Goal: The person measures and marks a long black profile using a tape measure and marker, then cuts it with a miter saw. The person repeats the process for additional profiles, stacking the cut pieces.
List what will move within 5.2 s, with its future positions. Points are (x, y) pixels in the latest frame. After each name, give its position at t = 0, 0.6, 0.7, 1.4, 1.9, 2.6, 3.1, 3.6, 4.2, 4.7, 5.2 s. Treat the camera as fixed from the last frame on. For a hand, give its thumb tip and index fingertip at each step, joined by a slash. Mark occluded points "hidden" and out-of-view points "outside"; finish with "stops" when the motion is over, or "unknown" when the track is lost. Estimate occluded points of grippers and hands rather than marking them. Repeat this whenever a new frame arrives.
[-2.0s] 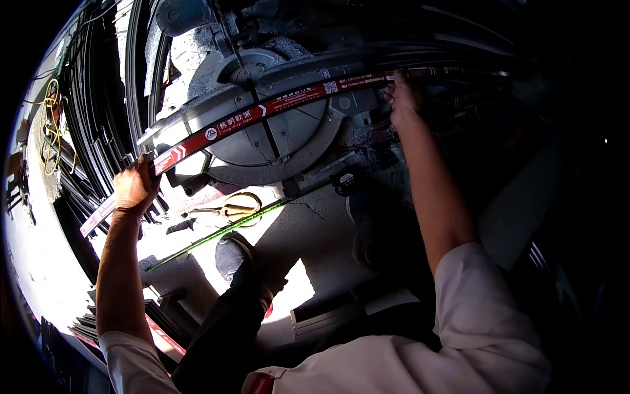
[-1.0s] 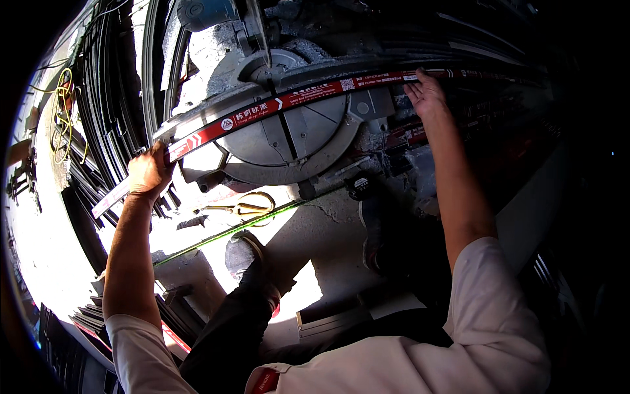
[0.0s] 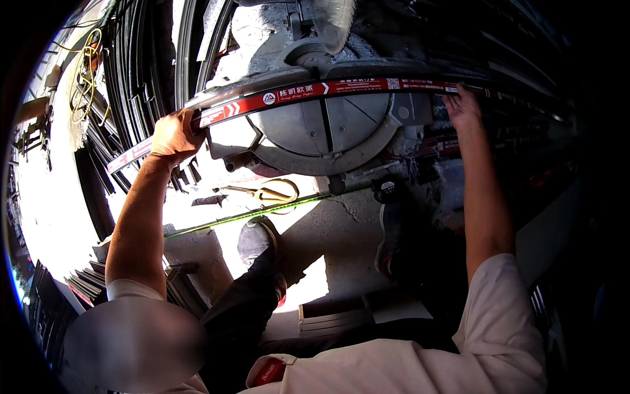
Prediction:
long black profile with red film: (335, 88) (336, 87) (335, 87) (336, 86) (339, 85) (340, 85) (341, 86) (340, 85) (307, 86) stops
miter saw head with blue handle: (335, 18) (335, 18) (335, 18) (335, 18) (335, 18) (335, 18) (335, 18) (413, 16) (390, 88) (391, 93) (389, 94)
left hand: (202, 129)/(192, 122) (214, 123)/(190, 124) (215, 123)/(189, 126) (216, 122)/(189, 128) (216, 119)/(190, 125) (217, 115)/(194, 130) stops
right hand: (455, 80)/(457, 82) (456, 80)/(458, 84) (457, 80)/(458, 83) (456, 79)/(457, 82) (455, 77)/(456, 82) (472, 83)/(472, 88) unknown

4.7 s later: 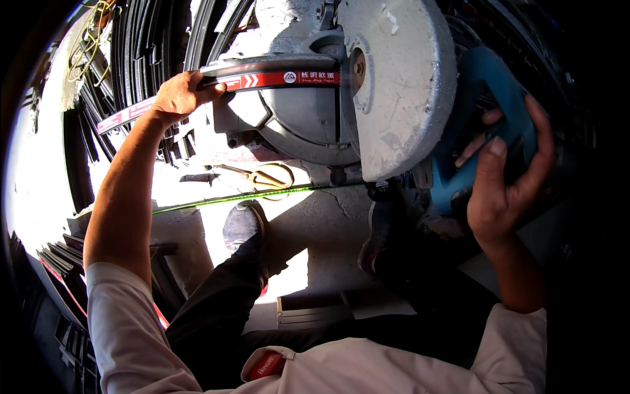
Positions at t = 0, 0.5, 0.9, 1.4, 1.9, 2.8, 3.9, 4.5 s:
miter saw head with blue handle: (413, 96) (412, 96) (413, 95) (412, 91) (409, 92) (407, 92) (403, 92) (399, 95)
right hand: (491, 140)/(525, 97) (491, 140)/(526, 98) (492, 141)/(527, 98) (495, 136)/(525, 93) (488, 140)/(522, 98) (483, 142)/(518, 100) (476, 144)/(508, 103) (468, 147)/(502, 109)

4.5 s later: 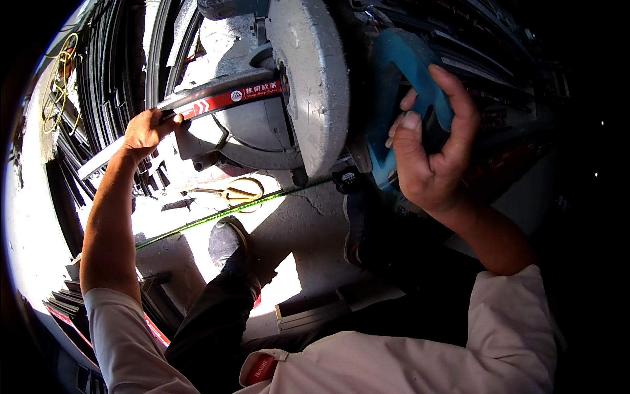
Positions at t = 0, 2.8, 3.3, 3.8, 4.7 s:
long black profile with red film: (268, 89) (388, 68) stops
short black profile with red film: hidden (169, 210) (160, 214) (156, 219) (156, 219)
miter saw head with blue handle: (333, 89) hidden hidden (306, 10) outside
left hand: (181, 119)/(161, 131) (158, 225)/(155, 213) (155, 221)/(145, 207) (205, 245)/(197, 238) (210, 244)/(207, 246)

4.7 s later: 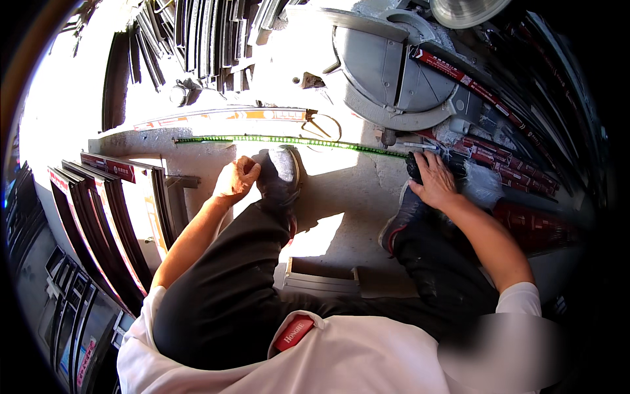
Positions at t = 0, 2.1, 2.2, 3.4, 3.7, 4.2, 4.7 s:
short black profile with red film: (217, 116) (206, 127) (215, 125) (201, 128) (206, 130) (207, 132) (220, 129)
black tape measure with green blade: (419, 165) (397, 170) (397, 170) (394, 168) (390, 171) stops
left hand: (257, 167)/(253, 168) (218, 110)/(220, 121) (220, 110)/(222, 119) (212, 113)/(215, 117) (203, 114)/(220, 116) (201, 117)/(222, 112) (197, 120)/(212, 111)
right hand: (414, 181)/(418, 153) (385, 179)/(392, 155) (386, 180)/(393, 156) (382, 179)/(387, 157) (379, 182)/(386, 160) stops

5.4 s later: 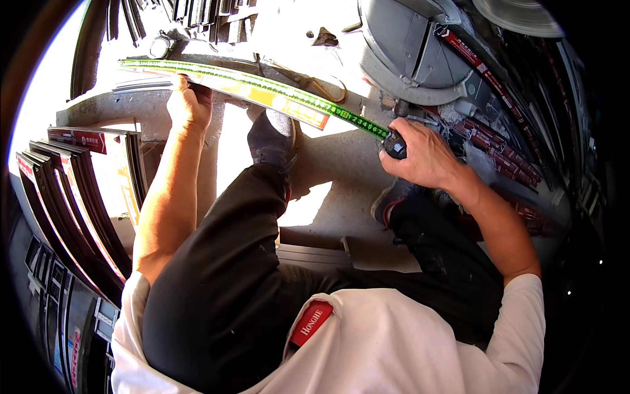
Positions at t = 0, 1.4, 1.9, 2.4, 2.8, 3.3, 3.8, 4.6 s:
short black profile with red film: (226, 87) (234, 83) (232, 78) (217, 63) (209, 61) (205, 63) (208, 64) (198, 71)
black tape measure with green blade: (395, 145) (392, 144) (396, 141) (402, 135) (402, 136) (400, 134) (398, 134) (401, 124)
left hand: (179, 74)/(187, 69) (173, 72)/(182, 68) (168, 67)/(175, 58) (145, 62)/(154, 47) (134, 59)/(141, 47) (134, 64)/(144, 54) (138, 62)/(150, 53) (168, 67)/(177, 65)
right hand: (386, 154)/(401, 138) (384, 154)/(401, 135) (386, 151)/(404, 129) (392, 142)/(411, 118) (391, 144)/(411, 117) (390, 142)/(408, 117) (390, 143)/(406, 113) (390, 129)/(405, 106)

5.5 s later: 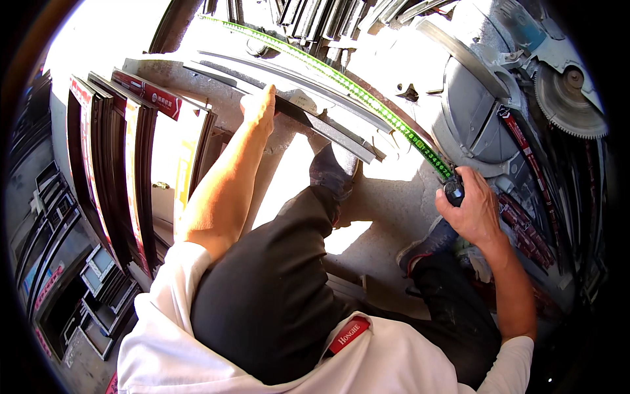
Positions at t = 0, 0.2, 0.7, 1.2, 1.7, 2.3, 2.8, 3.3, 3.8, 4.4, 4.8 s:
short black profile with red film: (285, 106) (282, 109) (278, 90) (274, 86) (291, 91) (318, 99) (317, 102) (319, 101) (320, 101) (296, 88) (290, 80)
black tape measure with green blade: (454, 189) (452, 190) (439, 203) (441, 208) (441, 206) (440, 205) (438, 205) (438, 204) (438, 205) (445, 196) (463, 197)
left hand: (274, 85)/(272, 90) (267, 82)/(269, 86) (250, 61)/(277, 63) (244, 64)/(274, 57) (244, 60)/(270, 56) (240, 55)/(259, 52) (236, 53)/(256, 53) (234, 52)/(253, 55) (236, 54)/(256, 51) (243, 66)/(257, 63) (255, 61)/(259, 65)
right hand: (443, 192)/(459, 173) (441, 193)/(455, 174) (427, 208)/(438, 191) (428, 213)/(439, 196) (430, 212)/(442, 194) (429, 210)/(444, 193) (428, 211)/(444, 195) (428, 212)/(443, 194) (428, 212)/(444, 193) (433, 199)/(448, 184) (451, 201)/(463, 181)

